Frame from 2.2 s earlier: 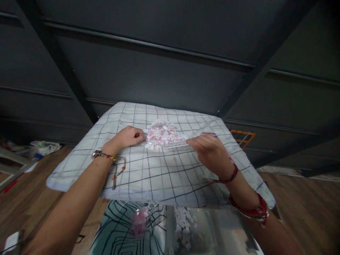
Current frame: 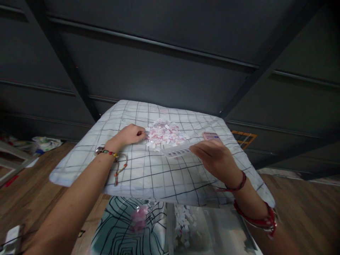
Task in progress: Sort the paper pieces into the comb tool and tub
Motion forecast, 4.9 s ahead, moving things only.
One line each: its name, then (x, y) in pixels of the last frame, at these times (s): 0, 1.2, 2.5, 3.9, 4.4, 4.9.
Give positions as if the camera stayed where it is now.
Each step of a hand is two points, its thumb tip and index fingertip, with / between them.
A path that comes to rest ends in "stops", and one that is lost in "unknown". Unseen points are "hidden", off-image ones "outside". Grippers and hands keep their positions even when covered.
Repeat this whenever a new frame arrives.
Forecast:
white plastic comb tool: (182, 152) (170, 144) (163, 139) (182, 151) (184, 154) (185, 157)
right hand: (199, 150)/(190, 153) (193, 143)/(183, 146) (179, 135)/(173, 138) (205, 152)/(191, 156) (207, 154)/(193, 154) (210, 156)/(195, 157)

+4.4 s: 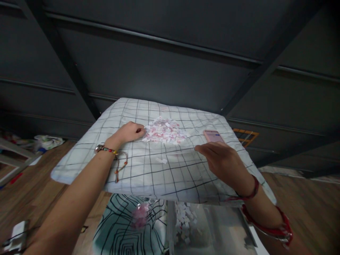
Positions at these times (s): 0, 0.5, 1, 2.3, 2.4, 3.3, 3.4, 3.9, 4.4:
white plastic comb tool: (184, 152) (185, 155) (187, 153) (194, 163) (194, 163) (197, 164) (198, 164) (198, 164) (200, 163)
small bunch of white paper pieces: (163, 160) (163, 160) (165, 157) (166, 161) (166, 161) (170, 162) (170, 162) (173, 164) (177, 166)
right hand: (208, 152)/(193, 152) (211, 154)/(196, 155) (213, 152)/(199, 152) (225, 161)/(211, 162) (224, 160)/(210, 160) (232, 165)/(216, 165) (232, 165)/(216, 165) (233, 168)/(217, 167) (231, 165)/(215, 164)

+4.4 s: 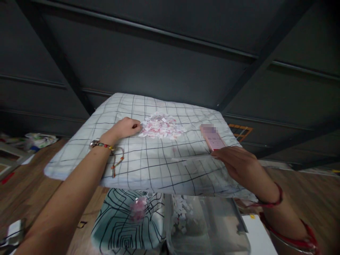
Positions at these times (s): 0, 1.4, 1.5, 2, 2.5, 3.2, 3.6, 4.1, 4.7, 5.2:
white plastic comb tool: (195, 157) (186, 138) (184, 133) (186, 135) (186, 141) (179, 161) (169, 164) (154, 189) (158, 182) (184, 139)
small pink paper piece: hidden (173, 153) (173, 153) (173, 153) (173, 153) (163, 161) (157, 165) hidden hidden hidden
right hand: (225, 157)/(209, 157) (206, 140)/(194, 137) (203, 134)/(192, 132) (206, 136)/(195, 135) (208, 140)/(195, 139) (204, 163)/(189, 159) (194, 169)/(179, 167) (186, 191)/(169, 198) (189, 180)/(172, 185) (196, 133)/(192, 132)

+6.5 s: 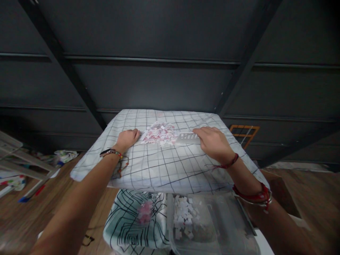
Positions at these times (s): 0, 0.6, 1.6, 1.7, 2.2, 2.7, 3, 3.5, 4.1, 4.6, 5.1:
white plastic comb tool: (189, 138) (192, 138) (189, 136) (191, 139) (190, 136) (187, 136) (191, 135) (184, 133) (188, 135) (187, 136) (188, 138)
right hand: (201, 136)/(193, 136) (204, 135)/(194, 134) (202, 134)/(191, 132) (204, 134)/(194, 133) (202, 134)/(192, 131) (201, 134)/(190, 132) (204, 133)/(193, 130) (192, 124)/(182, 128) (196, 125)/(188, 129) (197, 128)/(189, 132) (197, 130)/(190, 133)

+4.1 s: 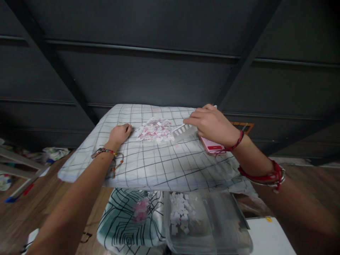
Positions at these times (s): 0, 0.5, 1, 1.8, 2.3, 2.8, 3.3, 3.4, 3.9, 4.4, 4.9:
right hand: (194, 122)/(185, 126) (195, 125)/(186, 129) (195, 127)/(187, 130) (198, 129)/(187, 130) (197, 128)/(189, 129) (196, 127)/(187, 127) (195, 127)/(185, 129) (195, 127)/(186, 128) (196, 129)/(185, 129) (199, 130)/(189, 132) (198, 130)/(188, 132)

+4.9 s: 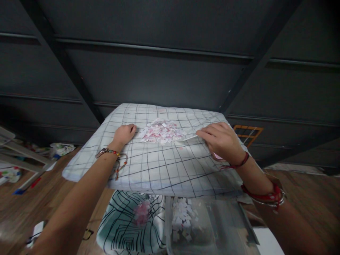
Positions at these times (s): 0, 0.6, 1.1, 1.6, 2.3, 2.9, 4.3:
white plastic comb tool: (190, 136) (190, 139) (193, 143) (190, 148) (193, 148) (194, 154) (154, 189)
small pink paper piece: (181, 147) (181, 147) (181, 147) (183, 150) (185, 155) hidden hidden
right hand: (206, 134)/(195, 135) (207, 137)/(196, 137) (210, 139)/(199, 139) (206, 141)/(194, 143) (210, 142)/(197, 143) (210, 156)/(201, 154) (174, 194)/(160, 191)

